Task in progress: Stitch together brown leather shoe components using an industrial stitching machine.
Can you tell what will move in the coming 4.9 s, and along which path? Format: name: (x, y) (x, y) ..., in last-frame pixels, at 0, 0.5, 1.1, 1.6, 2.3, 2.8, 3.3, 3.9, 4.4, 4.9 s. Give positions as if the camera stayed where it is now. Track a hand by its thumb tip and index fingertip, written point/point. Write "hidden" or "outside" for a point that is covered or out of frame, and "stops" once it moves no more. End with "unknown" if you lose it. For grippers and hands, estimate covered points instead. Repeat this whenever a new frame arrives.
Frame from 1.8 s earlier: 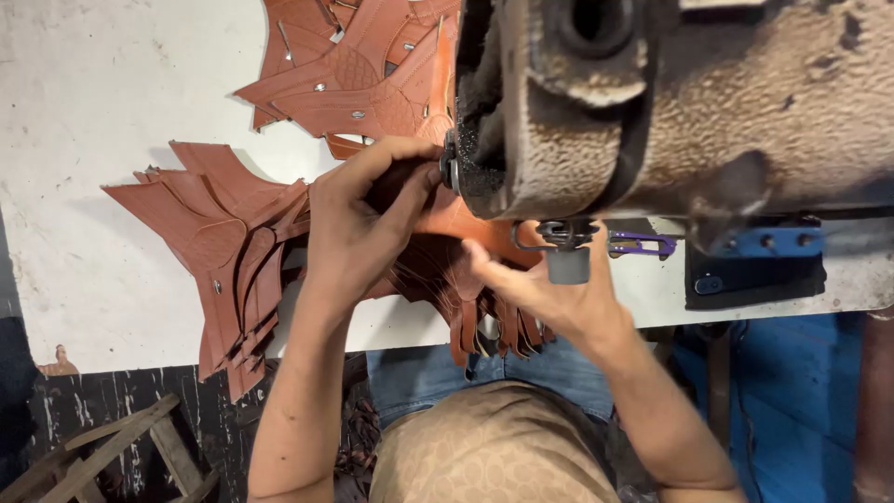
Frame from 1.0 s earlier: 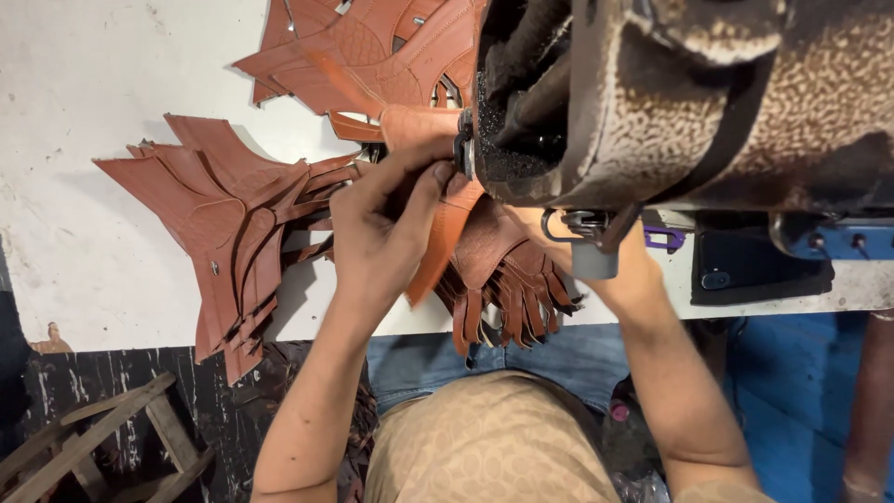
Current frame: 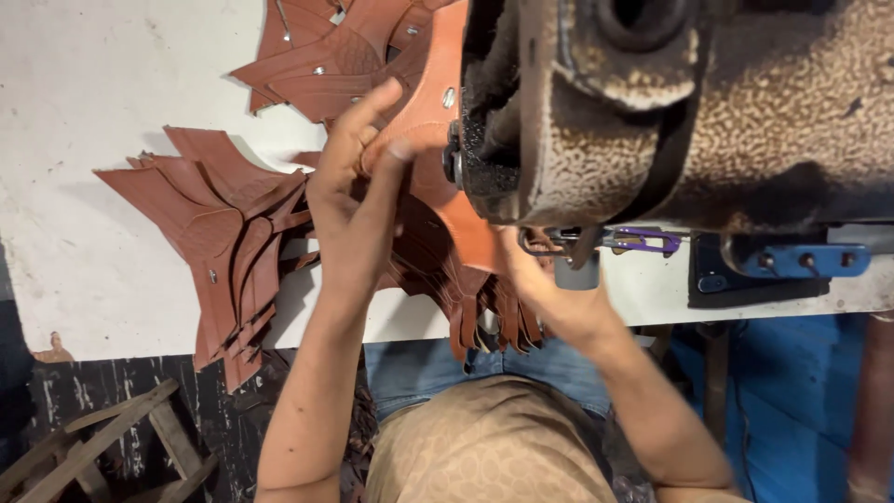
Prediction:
brown leather sandal upper: (433, 161) (416, 166) (419, 140) (432, 115) (396, 86) stops
brown leather sandal upper: (469, 247) (469, 247) (469, 247) (469, 247) (494, 250) (509, 328) (422, 165) (423, 161) (423, 143) (404, 136)
left hand: (410, 154)/(406, 111) (416, 206)/(425, 173) (430, 190)/(429, 152) (446, 177)/(450, 136) (454, 226)/(432, 189) (485, 331)/(473, 312) (424, 167)/(449, 109) (434, 148)/(456, 129) (434, 123)/(447, 116) (408, 169)/(427, 156)
right hand: (509, 239)/(502, 232) (557, 196)/(569, 167) (618, 223)/(619, 216) (775, 325)/(765, 314) (523, 271)/(555, 250) (511, 316)/(534, 280) (477, 237)/(470, 234) (463, 244)/(466, 219) (474, 235)/(463, 209) (518, 228)/(500, 192)

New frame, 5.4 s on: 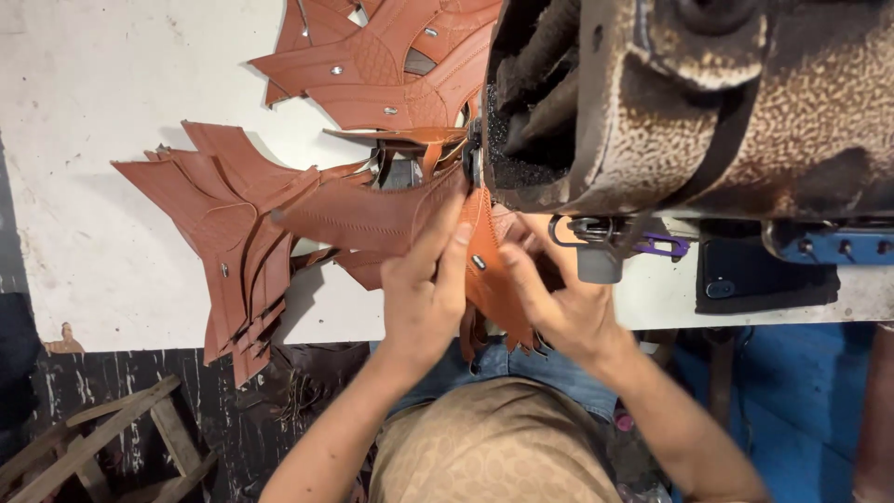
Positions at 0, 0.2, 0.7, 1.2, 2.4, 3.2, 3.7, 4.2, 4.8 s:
brown leather sandal upper: (454, 217) (463, 221) (503, 213) (461, 128) (486, 150) (467, 115) (498, 90) (414, 49) (363, 74)
left hand: (458, 229)/(458, 191) (485, 288)/(496, 239) (468, 173)/(473, 124) (451, 146)/(456, 128) (453, 126)/(444, 122) (453, 170)/(469, 142) (474, 151)/(490, 131) (400, 106)/(392, 110) (522, 305)/(505, 284)
right hand: (521, 245)/(519, 208) (513, 257)/(515, 212) (496, 261)/(529, 211) (532, 234)/(532, 210) (514, 235)/(506, 231) (627, 228)/(637, 224) (731, 277)/(728, 272) (814, 291)/(815, 269) (541, 307)/(558, 289)

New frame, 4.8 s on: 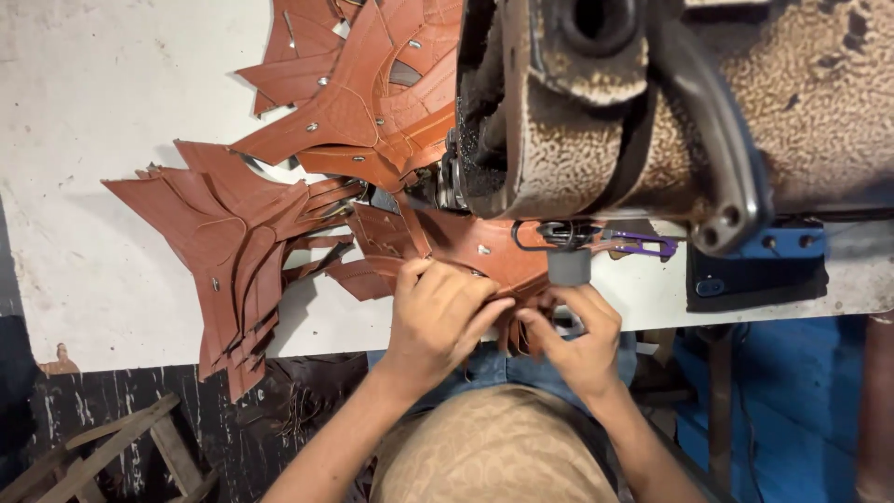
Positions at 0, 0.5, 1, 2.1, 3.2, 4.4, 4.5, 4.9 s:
brown leather sandal upper: (503, 258) (432, 175) (431, 176) (399, 177) (450, 212) (453, 193) (453, 193) (445, 175)
left hand: (507, 310)/(489, 291) (419, 186)/(380, 113) (442, 150)/(460, 144) (403, 196)/(426, 174) (427, 172)/(430, 158) (440, 208)/(431, 171) (436, 189)/(435, 157) (418, 150)/(408, 120)
right hand: (528, 311)/(544, 293) (484, 240)/(476, 241) (469, 262)/(467, 262) (519, 265)/(510, 248) (475, 262)/(503, 233) (487, 242)/(493, 243) (485, 241)/(486, 236) (501, 242)/(495, 240)

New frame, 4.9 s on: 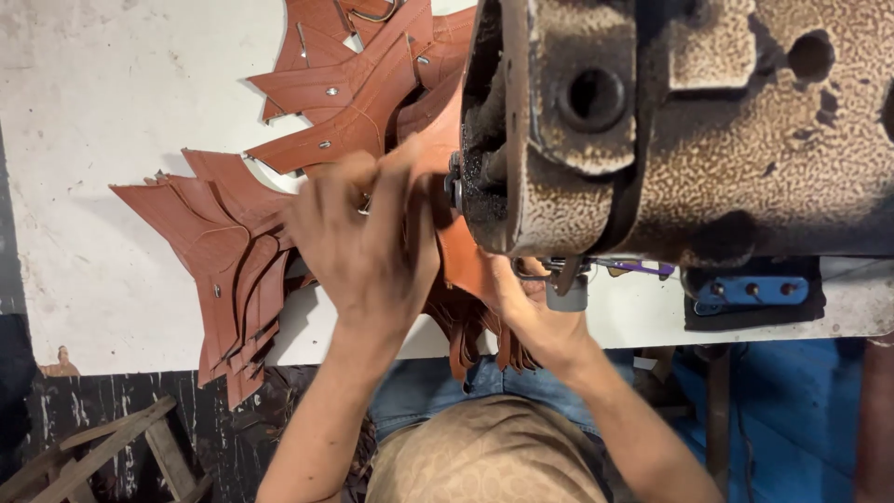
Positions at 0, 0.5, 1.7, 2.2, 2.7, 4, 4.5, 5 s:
brown leather sandal upper: (447, 196) (435, 182) (434, 121) (433, 81) (382, 92) (352, 110) stops
brown leather sandal upper: (504, 266) (504, 266) (504, 266) (504, 266) (504, 266) (504, 266) (504, 266) (534, 277)
left hand: (421, 176)/(412, 147) (430, 214)/(441, 195) (437, 163)/(455, 149) (458, 133)/(476, 123) (360, 126)/(354, 109) (515, 278)/(485, 221) (520, 275)/(468, 228) (485, 346)/(487, 314)
right hand: (500, 262)/(494, 260) (547, 252)/(546, 225) unknown

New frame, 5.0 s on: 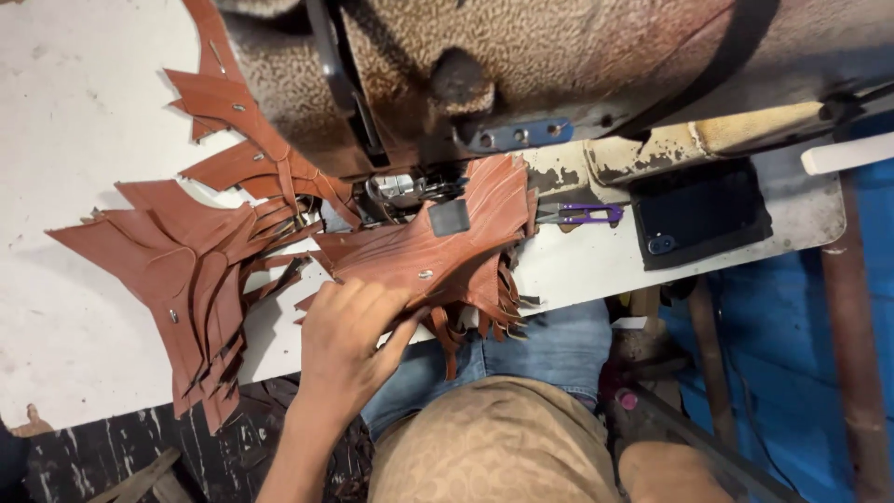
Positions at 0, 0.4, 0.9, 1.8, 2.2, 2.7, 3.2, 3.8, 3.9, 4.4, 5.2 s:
brown leather sandal upper: (447, 251) (372, 300) (308, 190) (306, 170) (295, 169) (267, 209) (315, 254) (311, 253) (315, 240) (304, 180) (321, 207)
left hand: (412, 326)/(405, 294) (390, 323)/(368, 305) (317, 170)/(328, 144) (309, 153)/(322, 148) (304, 188)/(323, 178) (291, 228)/(305, 201) (345, 267)/(330, 230) (307, 231)/(296, 191) (305, 219)/(295, 182) (300, 184)/(303, 166) (328, 220)/(316, 191)
right hand: outside/(702, 488) (401, 318)/(385, 282) (387, 235)/(381, 246) (409, 246)/(399, 230) (457, 227)/(449, 218) (418, 229)/(373, 194) (382, 271)/(373, 219) (366, 280)/(360, 222) (364, 280)/(374, 220) (401, 239)/(409, 219) (385, 253)/(381, 224)

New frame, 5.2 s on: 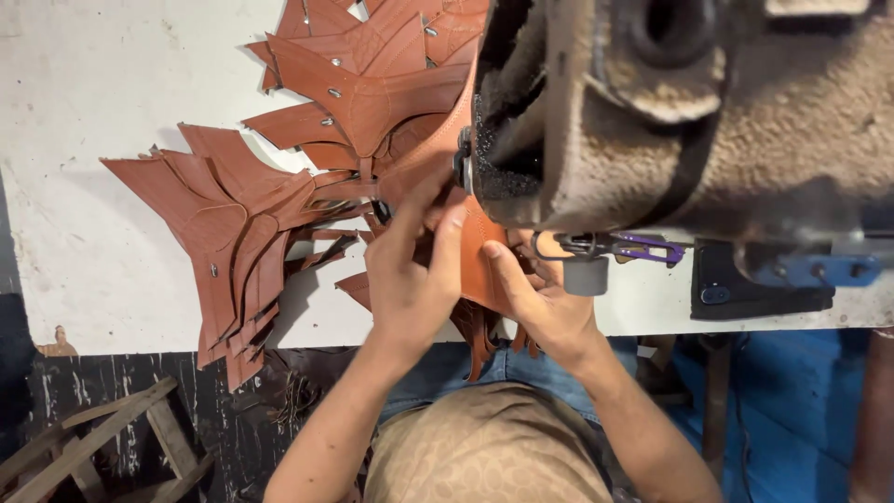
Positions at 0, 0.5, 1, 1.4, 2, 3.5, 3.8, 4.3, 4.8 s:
brown leather sandal upper: (458, 196) (458, 175) (439, 179) (431, 165) (441, 150) (368, 107) (329, 91) (313, 106) (313, 106)
brown leather sandal upper: (498, 269) (498, 269) (498, 269) (498, 269) (498, 269) (498, 269) (498, 269) (446, 268) (439, 172)
left hand: (454, 209)/(444, 174) (431, 128)/(408, 85) (421, 206)/(443, 183) (425, 201)/(440, 179) (442, 196)/(451, 171) (376, 146)/(381, 115) (359, 115)/(322, 85) (447, 282)/(432, 255) (449, 159)/(461, 135)
right hand: (495, 254)/(493, 220) (497, 245)/(514, 254) (637, 221)/(599, 200) (559, 230)/(580, 217) (608, 268)/(612, 253) (873, 298)/outside (550, 308)/(579, 286) (512, 283)/(522, 260) (475, 249)/(469, 251)

